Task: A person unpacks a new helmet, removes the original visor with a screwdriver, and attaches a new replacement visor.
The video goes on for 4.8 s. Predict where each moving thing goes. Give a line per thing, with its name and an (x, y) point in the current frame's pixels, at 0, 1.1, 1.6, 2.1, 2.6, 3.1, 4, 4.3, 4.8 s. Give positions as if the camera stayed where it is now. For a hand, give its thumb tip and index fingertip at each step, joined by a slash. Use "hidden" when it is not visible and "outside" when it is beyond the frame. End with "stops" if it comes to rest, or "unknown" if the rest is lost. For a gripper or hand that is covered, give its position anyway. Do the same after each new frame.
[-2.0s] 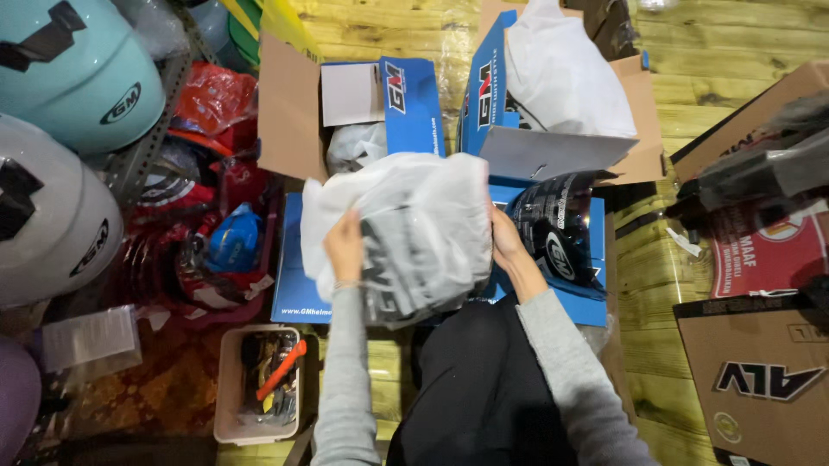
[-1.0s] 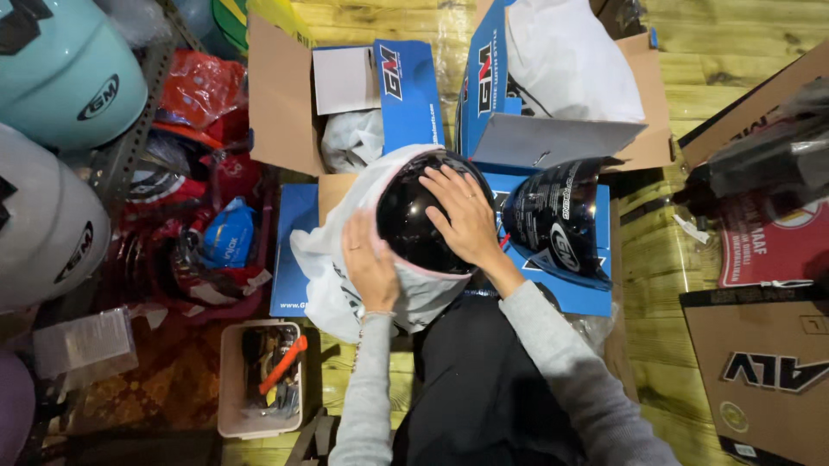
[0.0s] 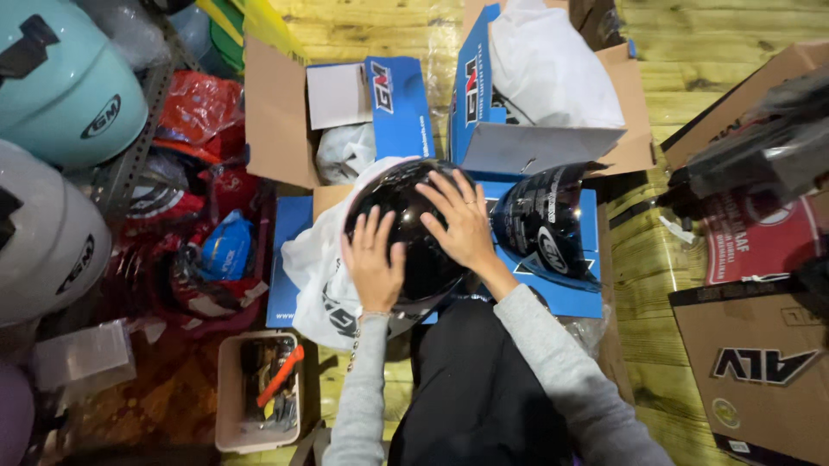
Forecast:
glossy black helmet: (412, 233) (388, 239) (378, 244) (376, 257) (369, 261) (376, 253) (375, 260) stops
yellow-handled screwdriver: hidden hidden hidden (470, 277) (470, 277) (470, 277) (478, 217) (477, 179) (358, 222)
left hand: (402, 248)/(394, 219) (394, 242)/(364, 214) (367, 239)/(346, 218) (359, 234)/(339, 217) (314, 306)/(304, 285) (386, 260)/(347, 231) (400, 266)/(356, 235) (405, 270)/(366, 236) (407, 267)/(366, 234)
right hand: (422, 223)/(417, 192) (414, 204)/(425, 209) (418, 305)/(418, 248) (450, 224)/(435, 214) (365, 263)/(357, 231) (402, 244)/(388, 225) (479, 226)/(494, 213) (487, 185)/(501, 143) (389, 215)/(385, 178)

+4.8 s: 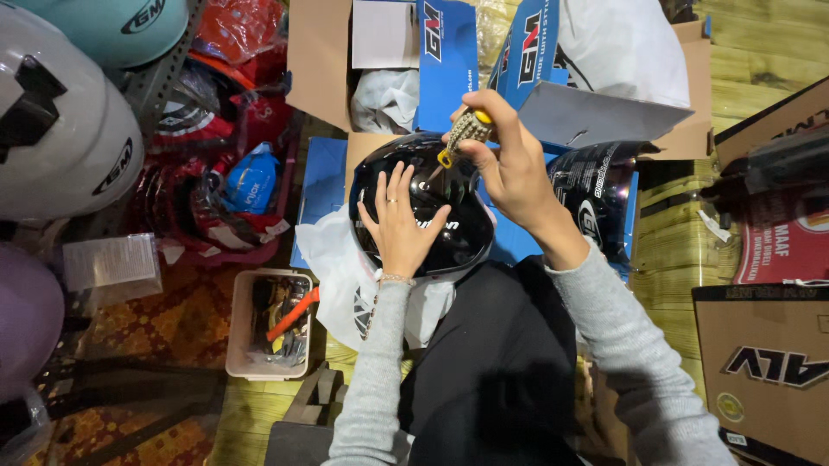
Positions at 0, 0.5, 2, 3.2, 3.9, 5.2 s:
yellow-handled screwdriver: (462, 137) (446, 136) (436, 148) hidden hidden hidden
right hand: (467, 147)/(469, 105) (444, 152)/(444, 109) (445, 172)/(414, 155) (396, 145)/(429, 119) (423, 168)/(405, 152) (416, 146)/(420, 133)

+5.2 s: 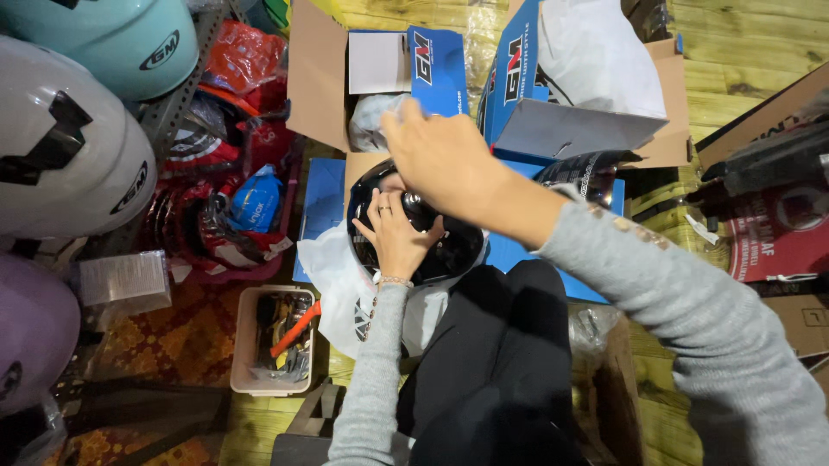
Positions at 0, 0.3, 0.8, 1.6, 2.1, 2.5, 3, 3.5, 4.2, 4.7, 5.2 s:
yellow-handled screwdriver: hidden hidden hidden (410, 170) (408, 173) (406, 172) (395, 151) (429, 184) (459, 212) (458, 213) (457, 174)
left hand: (445, 230)/(405, 193) (443, 230)/(405, 193) (452, 222)/(404, 193) (425, 211)/(404, 189) (419, 208)/(413, 198) (419, 211)/(414, 199) (418, 208)/(410, 198) (412, 203)/(405, 199) (414, 211)/(408, 202) (409, 212)/(408, 202) (407, 231)/(364, 210)
right hand: (402, 157)/(405, 145) (412, 172)/(400, 152) (388, 167)/(407, 134) (400, 164)/(419, 133) (404, 164)/(413, 146) (401, 161)/(408, 142) (396, 166)/(378, 132) (425, 229)/(419, 194) (422, 206)/(414, 192) (425, 204)/(416, 191) (401, 221)/(417, 208)

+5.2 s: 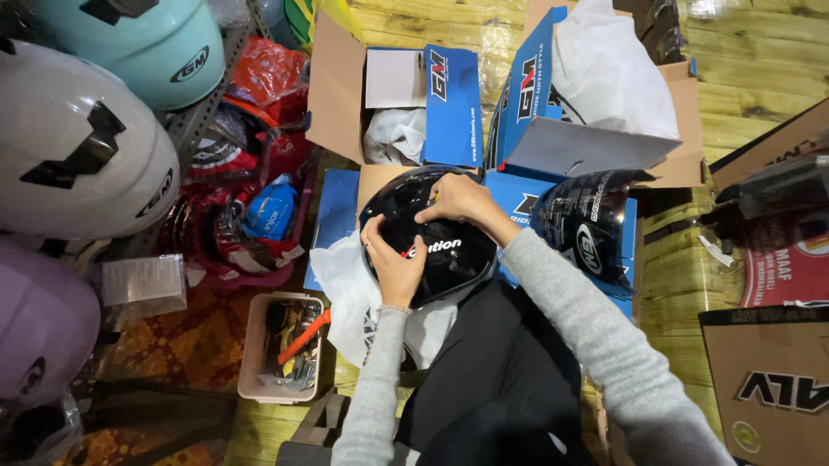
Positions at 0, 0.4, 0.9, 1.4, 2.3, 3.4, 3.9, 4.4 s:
glossy black helmet: (427, 234) (425, 241) (436, 230) (436, 226) (419, 233) (426, 219) (424, 231) (427, 217)
yellow-handled screwdriver: (472, 186) (472, 155) (529, 239) (517, 232) (492, 218) (521, 226) (470, 273) (467, 252)
small black helmet side cover: (438, 207) (438, 165) (514, 192) (506, 193) stops
left hand: (420, 241)/(379, 218) (426, 248)/(382, 217) (433, 241)/(400, 195) (436, 240)/(403, 193) (470, 193)/(445, 169) (399, 235)/(362, 209) (400, 263)/(376, 203) (412, 257)/(406, 217)
right hand: (415, 230)/(431, 218) (437, 173)/(455, 171) (503, 174)/(514, 196) (499, 197)/(521, 196) (466, 222)/(471, 183) (460, 198)/(459, 170) (403, 250)/(399, 224) (440, 255)/(435, 221)

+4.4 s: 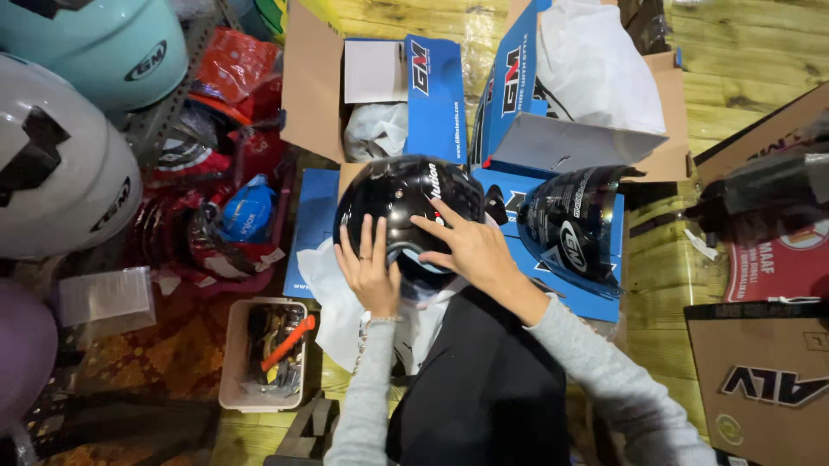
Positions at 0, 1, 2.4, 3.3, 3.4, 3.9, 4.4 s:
glossy black helmet: (409, 225) (405, 231) (403, 241) stops
yellow-handled screwdriver: (451, 264) (436, 201) hidden hidden hidden hidden hidden
left hand: (395, 266)/(387, 226) (425, 253)/(379, 224) (426, 252)/(377, 229) (427, 258)/(377, 234) stops
right hand: (424, 265)/(417, 230) (437, 161)/(432, 211) (390, 237)/(389, 220) (396, 239)/(392, 231) (402, 239)/(394, 231) (387, 235)/(398, 225) (377, 234)/(405, 203)

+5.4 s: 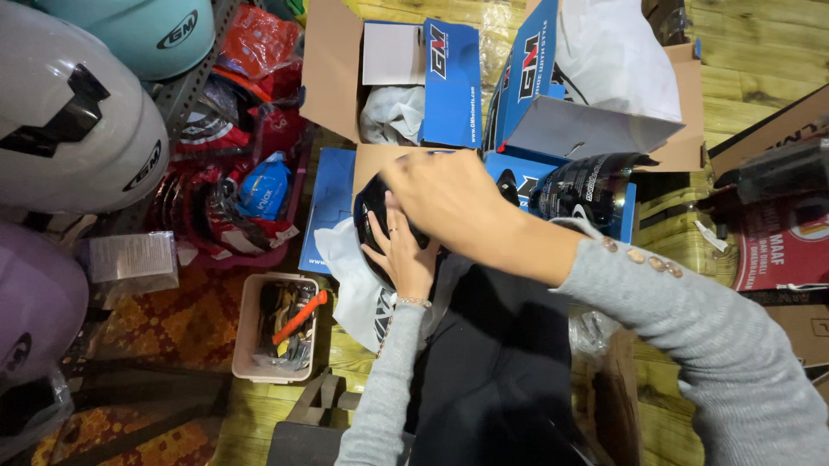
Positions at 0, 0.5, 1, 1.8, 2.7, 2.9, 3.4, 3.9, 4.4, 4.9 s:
left hand: (438, 244)/(400, 212) (436, 246)/(405, 220) (427, 242)/(407, 215) (410, 229)/(411, 221) (406, 230)/(406, 224) (407, 221)/(400, 226) (412, 226)/(403, 219) (408, 225)/(400, 228) (410, 230)/(400, 223) (440, 258)/(395, 203)
right hand: (390, 205)/(406, 183) (388, 210)/(381, 215) (400, 197)/(395, 195) (379, 208)/(381, 206) (383, 207)/(387, 190) (377, 208)/(393, 185) (391, 198)/(389, 178) (376, 206)/(376, 179) stops

